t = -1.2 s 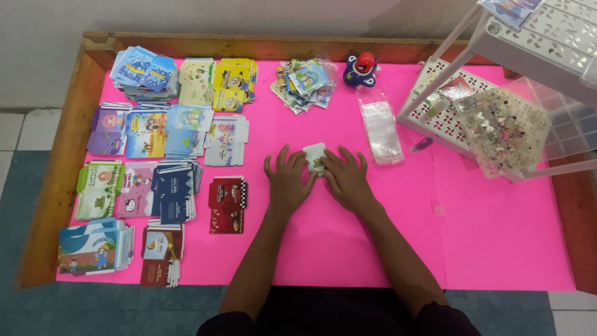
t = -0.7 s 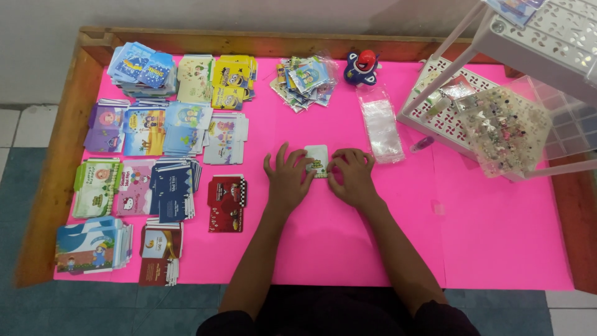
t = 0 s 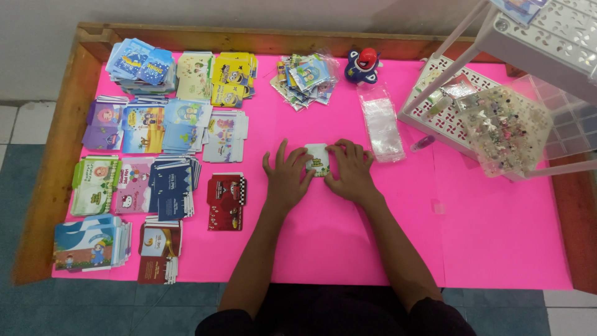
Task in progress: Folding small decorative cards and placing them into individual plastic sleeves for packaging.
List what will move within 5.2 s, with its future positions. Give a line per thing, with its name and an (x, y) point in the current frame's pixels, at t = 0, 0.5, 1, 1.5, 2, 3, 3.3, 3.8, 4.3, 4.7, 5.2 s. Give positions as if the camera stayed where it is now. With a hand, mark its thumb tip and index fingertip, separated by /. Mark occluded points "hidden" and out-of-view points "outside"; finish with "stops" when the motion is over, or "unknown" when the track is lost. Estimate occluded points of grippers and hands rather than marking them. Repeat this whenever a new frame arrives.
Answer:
small white and green decorative card: (317, 160) (318, 160) (317, 163) (320, 171) (320, 172) (317, 167) stops
small purple glue stick: (423, 143) (423, 143) (423, 143) (423, 143) (423, 143) (350, 161) (343, 174) (333, 178) (339, 173) (327, 185) (346, 169)
left hand: (314, 169)/(311, 159) (304, 169)/(310, 161) (309, 165)/(307, 156) (322, 179)/(316, 156) (308, 167)/(306, 165) (303, 165)/(302, 161) stops
right hand: (332, 176)/(328, 150) (335, 174)/(328, 147) (318, 179)/(320, 166) (328, 166)/(326, 165) (364, 151)/(366, 143) (342, 166)/(341, 153) (335, 177)/(334, 164) (324, 180)/(325, 170) (329, 173)/(331, 164) (316, 189)/(316, 179) (334, 167)/(337, 159)

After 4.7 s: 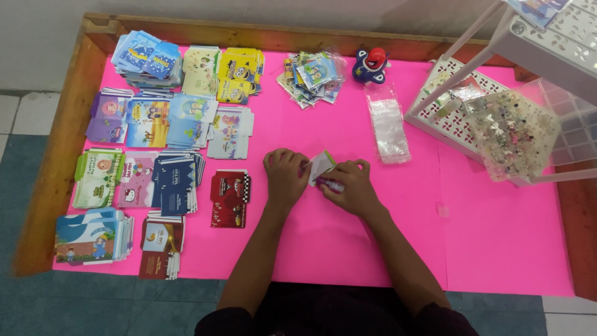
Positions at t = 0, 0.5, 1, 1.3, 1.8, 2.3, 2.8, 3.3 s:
small purple glue stick: (332, 185) (353, 168) (342, 169) (341, 166) (342, 163) (408, 139) (440, 143) (440, 144)
left hand: (309, 165)/(306, 163) (309, 164)/(306, 162) (310, 163)/(308, 163) (309, 163)/(308, 161) (311, 163)/(309, 161) (329, 175)/(320, 148) (323, 179)/(325, 173) (327, 175)/(325, 174)
right hand: (322, 188)/(322, 178) (340, 167)/(344, 159) (332, 169)/(336, 161) (332, 166)/(335, 158) (332, 162)/(336, 155) (403, 143)/(407, 135) (432, 144)/(441, 139) (430, 146)/(440, 139)

